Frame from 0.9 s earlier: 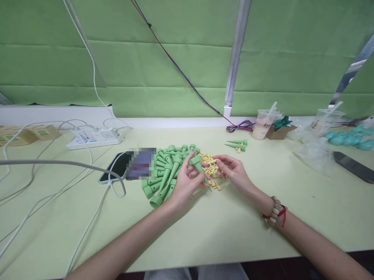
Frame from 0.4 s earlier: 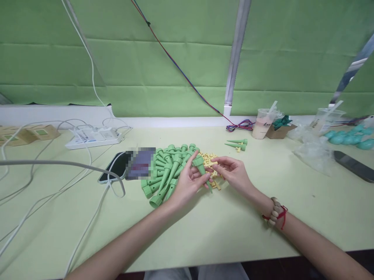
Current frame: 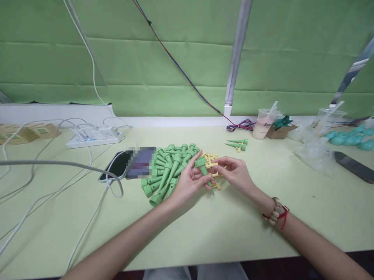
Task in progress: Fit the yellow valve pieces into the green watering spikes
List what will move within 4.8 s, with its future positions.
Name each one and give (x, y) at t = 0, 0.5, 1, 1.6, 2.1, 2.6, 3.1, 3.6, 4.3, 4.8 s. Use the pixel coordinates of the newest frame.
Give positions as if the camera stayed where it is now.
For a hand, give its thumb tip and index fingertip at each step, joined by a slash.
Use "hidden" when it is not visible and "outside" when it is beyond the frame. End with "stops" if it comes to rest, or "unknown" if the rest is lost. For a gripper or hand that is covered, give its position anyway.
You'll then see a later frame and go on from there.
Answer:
left hand: (214, 175)/(200, 151) (214, 178)/(208, 158) (211, 178)/(208, 159) (213, 170)/(207, 160) (212, 178)/(208, 155) (210, 167)/(211, 168) (211, 171)/(207, 178) (209, 174)/(198, 182) (209, 167)/(203, 160) (209, 166)/(210, 171)
right hand: (213, 166)/(211, 164) (212, 169)/(210, 166) (209, 168)/(208, 169) (212, 166)/(208, 161) (213, 164)/(219, 180) (214, 165)/(208, 159) (214, 168)/(215, 173) (214, 165)/(213, 177) (209, 172)/(209, 161) (211, 169)/(208, 163)

